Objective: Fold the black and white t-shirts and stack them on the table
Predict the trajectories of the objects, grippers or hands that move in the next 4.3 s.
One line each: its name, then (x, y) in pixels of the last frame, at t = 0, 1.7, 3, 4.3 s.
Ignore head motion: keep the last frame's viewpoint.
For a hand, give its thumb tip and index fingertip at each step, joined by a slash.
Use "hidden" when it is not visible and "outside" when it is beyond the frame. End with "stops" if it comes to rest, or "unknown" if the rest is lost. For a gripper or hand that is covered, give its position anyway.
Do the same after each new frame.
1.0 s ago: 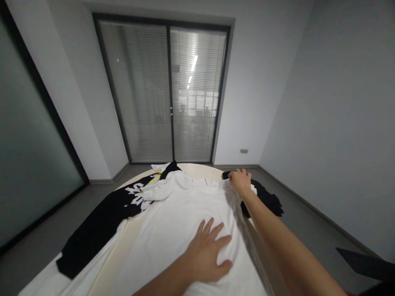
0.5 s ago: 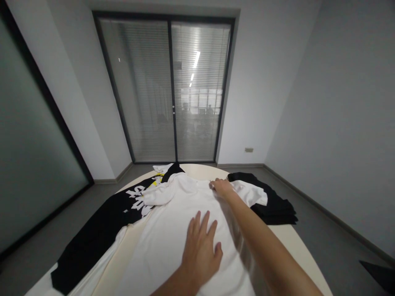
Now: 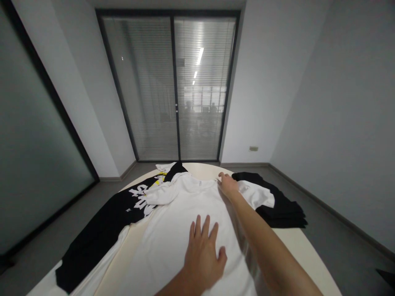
white t-shirt: (194, 229) (201, 239) (202, 243) (201, 236)
left hand: (223, 249)/(218, 224) (228, 256)/(220, 226) (228, 256)/(220, 226) (261, 234)/(254, 209)

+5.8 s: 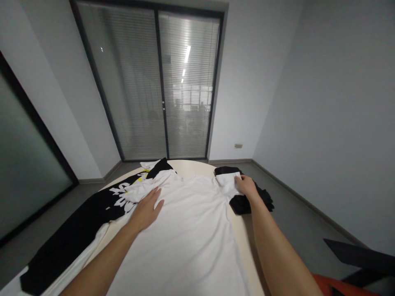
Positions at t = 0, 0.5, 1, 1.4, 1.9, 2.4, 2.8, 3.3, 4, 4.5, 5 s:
white t-shirt: (184, 229) (185, 228) (184, 229) (183, 230) (181, 230) (177, 230) (177, 232) (175, 236) (175, 237) (175, 236) (173, 232)
left hand: (162, 201)/(162, 191) (163, 203)/(162, 193) (165, 208)/(164, 194) (166, 208)/(165, 194) (179, 229)/(187, 213) outside/(225, 266) (204, 263)/(210, 228) outside outside/(238, 272) (205, 231)/(211, 211) (199, 219)/(201, 201)
right hand: (236, 176)/(235, 178) (231, 178)/(233, 180) (209, 182)/(212, 183) (212, 195)/(207, 190) (203, 195)/(204, 187) (205, 193)/(205, 185) (221, 187)/(220, 188) (223, 203)/(227, 202) (224, 200)/(226, 198) (219, 202)/(221, 194) (209, 199)/(209, 192)

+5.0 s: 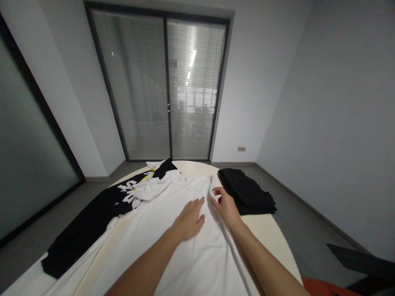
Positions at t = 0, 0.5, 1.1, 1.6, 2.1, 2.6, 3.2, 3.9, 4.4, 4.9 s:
white t-shirt: (178, 229) (177, 228) (177, 228) (174, 224) (173, 219) (172, 220) (170, 219) (173, 223) (177, 224) (182, 221)
left hand: (203, 217)/(205, 200) (197, 214)/(206, 200) (199, 212)/(206, 208) (201, 214)/(208, 211) (202, 214)/(209, 213) (197, 207)/(204, 205) (190, 208)/(191, 206) (192, 209)/(191, 198) (189, 211)/(186, 199) (172, 186)/(171, 177)
right hand: (213, 199)/(213, 192) (207, 214)/(210, 211) (206, 216)/(209, 222) (209, 187)/(206, 187) (202, 180)/(199, 178) (202, 172)/(200, 172) (193, 178)/(192, 177) (192, 190)/(191, 186) (195, 191)/(194, 184) (200, 184)/(202, 178)

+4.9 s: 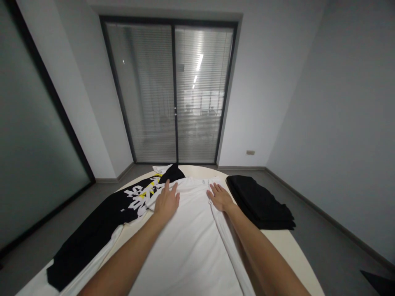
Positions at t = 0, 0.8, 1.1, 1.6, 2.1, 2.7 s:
white t-shirt: (188, 232) (190, 228) (191, 227) (190, 226) (190, 240) (191, 251)
left hand: (178, 194)/(177, 184) (171, 173)/(171, 174) (177, 175)/(175, 167) (183, 189)/(187, 182) (202, 245)/(204, 223) outside

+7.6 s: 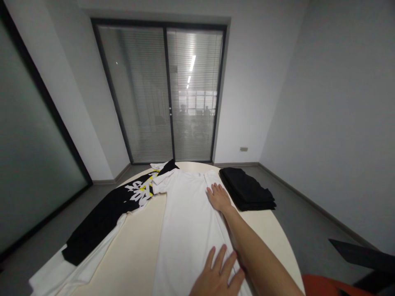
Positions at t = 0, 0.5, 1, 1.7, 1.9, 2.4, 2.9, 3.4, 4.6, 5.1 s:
white t-shirt: (196, 226) (196, 224) (195, 219) (197, 217) (197, 217) (198, 216) stops
left hand: (236, 281)/(240, 269) (238, 289)/(242, 270) (163, 189)/(165, 183) (153, 177)/(153, 178) (152, 177)/(153, 180) (153, 177)/(154, 179) (163, 175)/(162, 176) (171, 187)/(173, 181) (167, 195)/(170, 194) (166, 195)/(170, 194)
right hand: (208, 189)/(213, 185) (208, 188)/(214, 184) (204, 189)/(210, 183) (205, 189)/(209, 184) (205, 189)/(208, 183) (185, 193)/(183, 184) (174, 189)/(175, 179) (178, 178)/(180, 178) (177, 174)/(178, 169) (180, 175)/(175, 168)

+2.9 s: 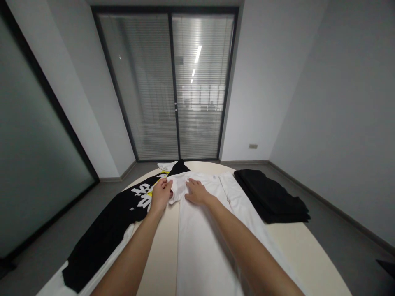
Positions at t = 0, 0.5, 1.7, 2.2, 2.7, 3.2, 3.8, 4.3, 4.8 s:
white t-shirt: (216, 227) (216, 226) (216, 226) (216, 226) (217, 230) (217, 232) (218, 232) (219, 235) (224, 233)
left hand: (174, 180)/(172, 181) (183, 194)/(185, 186) (179, 202)/(182, 202) (178, 203)/(181, 202) (180, 202)/(183, 200) (183, 200)/(181, 198) (186, 201)/(181, 197) (185, 239)/(183, 232) (189, 279)/(193, 268)
right hand: (186, 194)/(186, 183) (189, 182)/(191, 181) (188, 177)/(189, 172) (191, 178)/(185, 170) (188, 206)/(186, 200) (192, 215)/(187, 209) (197, 202)/(193, 201) (187, 191)/(190, 190) (180, 191)/(187, 179)

